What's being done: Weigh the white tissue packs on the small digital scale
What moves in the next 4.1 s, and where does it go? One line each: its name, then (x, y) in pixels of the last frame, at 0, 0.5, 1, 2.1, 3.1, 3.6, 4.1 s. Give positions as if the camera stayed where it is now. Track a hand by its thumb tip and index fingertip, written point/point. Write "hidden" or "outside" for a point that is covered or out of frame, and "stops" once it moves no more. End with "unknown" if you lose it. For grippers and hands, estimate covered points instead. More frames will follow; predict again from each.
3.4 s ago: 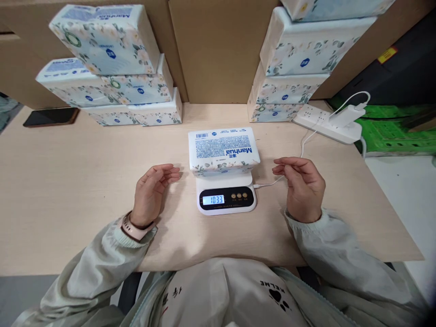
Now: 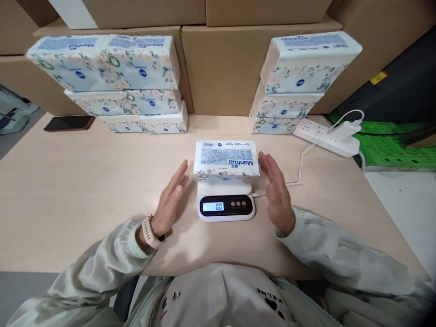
white floral tissue pack: (226, 161) (226, 161) (226, 161) (226, 161) (114, 141) (116, 135) (116, 135)
white floral tissue pack: (309, 64) (309, 64) (309, 64) (309, 64) (309, 64) (309, 64) (284, 88)
left hand: (180, 185)/(186, 162) (171, 176)/(180, 169) (168, 176)/(182, 172) (171, 177)/(185, 174) (97, 139)/(96, 131) (200, 59)/(216, 65) (236, 96)/(265, 104)
right hand: (266, 184)/(268, 155) (274, 178)/(269, 161) (275, 178)/(267, 163) (275, 177)/(263, 165) unknown

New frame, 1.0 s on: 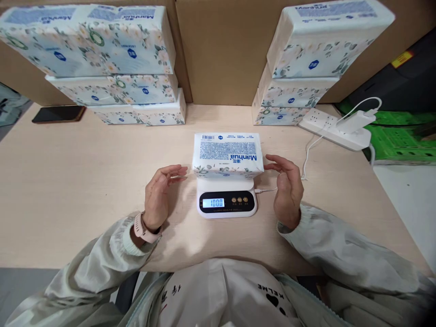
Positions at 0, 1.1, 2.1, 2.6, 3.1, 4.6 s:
white floral tissue pack: (228, 155) (228, 155) (105, 134) (102, 129) stops
white floral tissue pack: (326, 39) (326, 39) (326, 39) (326, 39) (298, 68) (226, 153)
left hand: (164, 173)/(179, 167) (167, 173)/(182, 170) (86, 132)/(84, 123) (197, 34)/(215, 43) (240, 76)/(273, 88) (157, 177)/(168, 165)

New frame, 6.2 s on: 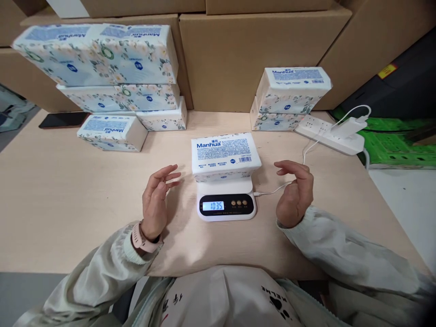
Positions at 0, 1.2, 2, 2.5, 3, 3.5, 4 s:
white floral tissue pack: (225, 157) (158, 138) (157, 132) stops
white floral tissue pack: (293, 90) (293, 90) (289, 83) (226, 158) stops
left hand: (164, 179)/(172, 168) (163, 147)/(144, 131) (263, 62)/(282, 78) (192, 182)/(206, 159) (155, 176)/(164, 166) (157, 176)/(168, 173) (158, 176)/(169, 174)
right hand: (286, 186)/(277, 164) (168, 138)/(164, 131) (340, 63)/(301, 67) (259, 178)/(251, 147) (304, 184)/(296, 161) (315, 186)/(295, 165) (312, 185)/(290, 167)

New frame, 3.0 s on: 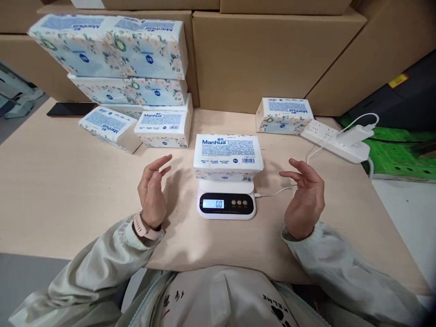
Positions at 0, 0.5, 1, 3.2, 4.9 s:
white floral tissue pack: (284, 115) (284, 115) (284, 115) (267, 117) (232, 161)
left hand: (158, 168)/(167, 159) (160, 168)/(170, 167) (161, 169)/(172, 168) (255, 82)/(260, 100) (163, 180)/(166, 184)
right hand: (307, 187)/(300, 163) (318, 190)/(298, 167) (314, 189)/(293, 169) (296, 101)/(282, 111) (307, 200)/(280, 189)

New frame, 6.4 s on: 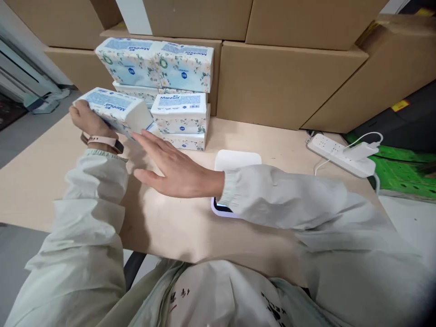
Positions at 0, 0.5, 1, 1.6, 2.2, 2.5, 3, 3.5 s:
white floral tissue pack: (180, 113) (180, 113) (193, 113) (244, 161) stops
right hand: (120, 181)/(117, 140) (213, 105)/(212, 104) (216, 112)/(205, 107) (283, 183)/(283, 162) (310, 187)/(299, 174) (310, 187)/(296, 175) (306, 186)/(292, 176) (306, 187)/(289, 177)

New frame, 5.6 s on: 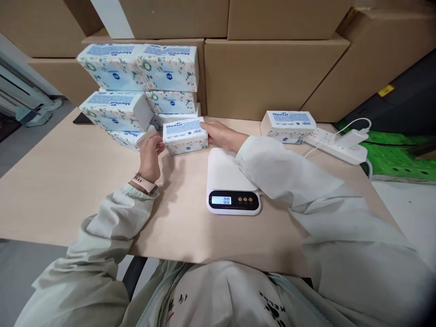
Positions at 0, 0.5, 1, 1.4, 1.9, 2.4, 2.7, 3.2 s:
white floral tissue pack: (185, 135) (224, 147) (239, 158) stops
left hand: (159, 135)/(164, 133) (191, 140)/(214, 137) (183, 160)/(190, 157) (180, 161)/(187, 161) stops
right hand: (193, 122)/(197, 128) (259, 143)/(238, 138) (291, 172)/(288, 159) (292, 176)/(286, 164) (289, 176)/(280, 174) (284, 177)/(280, 174) stops

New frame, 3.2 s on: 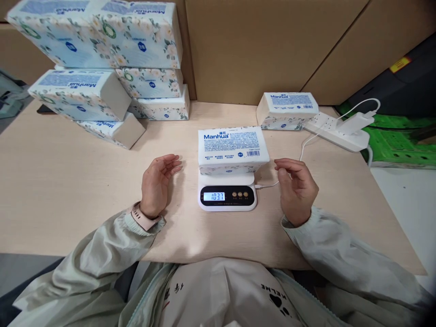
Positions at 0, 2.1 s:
right hand: (280, 171)/(276, 166) (374, 48)/(412, 2)

